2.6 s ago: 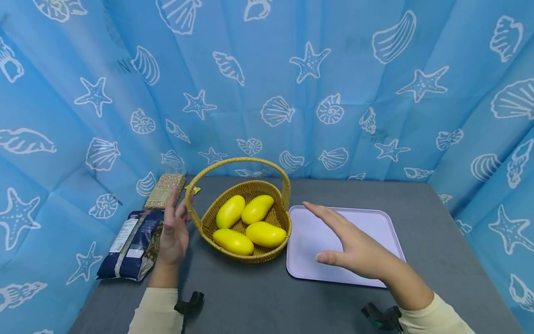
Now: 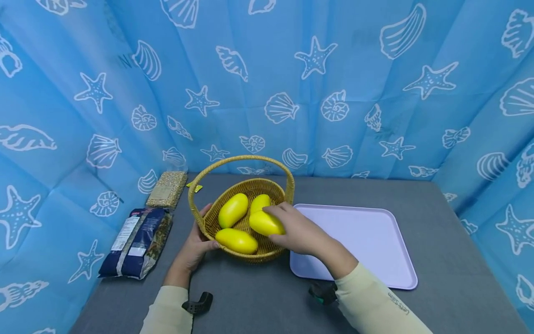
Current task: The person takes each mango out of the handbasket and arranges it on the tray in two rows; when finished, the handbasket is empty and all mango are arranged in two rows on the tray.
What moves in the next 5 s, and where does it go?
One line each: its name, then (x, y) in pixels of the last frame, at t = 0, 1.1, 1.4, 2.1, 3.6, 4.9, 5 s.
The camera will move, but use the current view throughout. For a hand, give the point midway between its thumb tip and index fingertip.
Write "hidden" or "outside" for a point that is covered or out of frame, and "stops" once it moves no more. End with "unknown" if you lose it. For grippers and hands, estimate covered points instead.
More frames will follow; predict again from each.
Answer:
yellow mango: (268, 224) (310, 220) (318, 219) (320, 220) (318, 216) stops
right hand: (271, 224) (315, 219) (324, 220) (325, 218) (324, 214) (291, 206) (285, 209)

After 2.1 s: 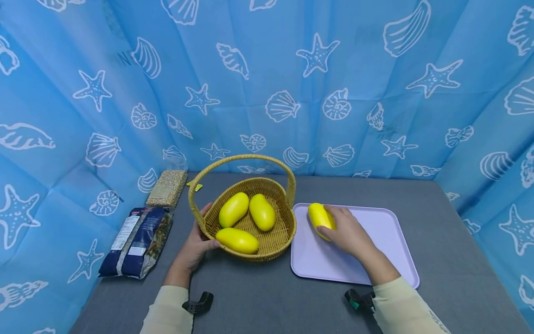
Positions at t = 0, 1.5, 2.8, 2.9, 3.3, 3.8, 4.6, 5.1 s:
yellow mango: (262, 212) (262, 212) (262, 212) (262, 212) (262, 212) (259, 210) (256, 211) (251, 206)
right hand: (326, 217) (325, 213) (292, 206) (286, 209) (269, 212) (258, 207) (262, 213) (258, 207)

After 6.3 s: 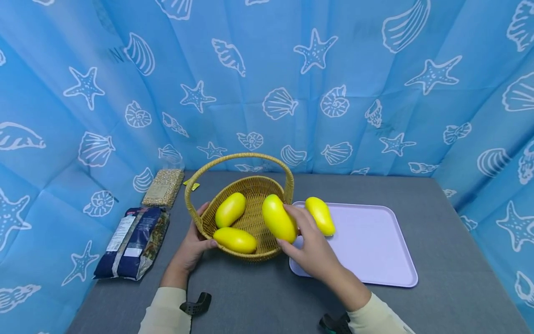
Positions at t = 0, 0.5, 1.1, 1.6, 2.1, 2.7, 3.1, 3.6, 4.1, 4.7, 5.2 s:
yellow mango: (279, 219) (307, 213) (332, 213) (351, 212) (353, 216) stops
right hand: (286, 223) (314, 218) (339, 217) (358, 214) (360, 218) (357, 217) (357, 217) (362, 211) (363, 198) (345, 195) (312, 206)

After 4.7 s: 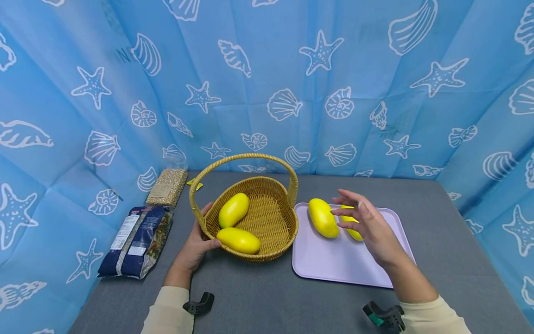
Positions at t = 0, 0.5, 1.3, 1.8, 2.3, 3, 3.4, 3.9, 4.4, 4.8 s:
yellow mango: (239, 240) (239, 240) (239, 240) (238, 240) (237, 240) (234, 237) (236, 228) (245, 227) (261, 227) (278, 232)
right hand: (350, 197) (316, 207) (256, 219) (241, 230) (239, 235) (240, 235) (242, 229) (251, 226) (266, 227) (283, 232)

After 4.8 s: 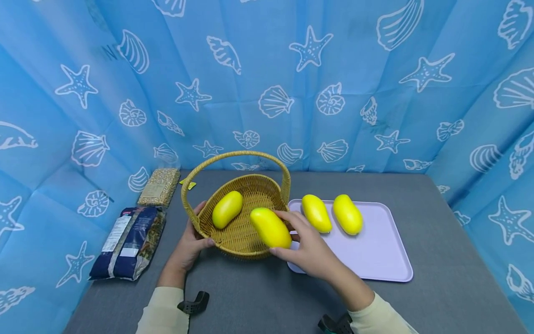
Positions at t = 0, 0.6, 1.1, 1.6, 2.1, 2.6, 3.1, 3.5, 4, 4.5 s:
yellow mango: (271, 229) (290, 239) (309, 246) (317, 251) stops
right hand: (277, 229) (293, 240) (313, 246) (323, 253) (323, 251) (324, 251) (324, 251) (326, 247) (330, 230) (331, 213)

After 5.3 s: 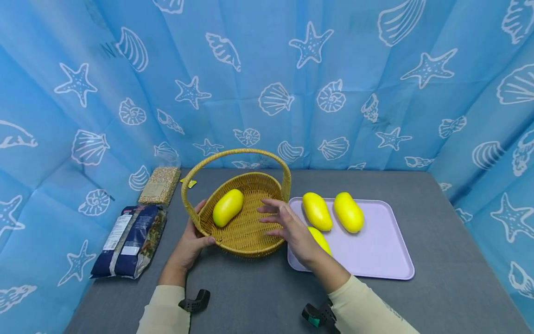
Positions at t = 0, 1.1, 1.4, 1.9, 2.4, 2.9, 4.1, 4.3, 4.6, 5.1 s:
yellow mango: (228, 208) (228, 208) (226, 209) (219, 219) (221, 224) (225, 216) (251, 220) (257, 222) (268, 228) (293, 233)
right hand: (275, 203) (233, 206) (231, 210) (229, 217) (230, 223) (233, 217) (258, 220) (263, 222) (273, 228) (299, 234)

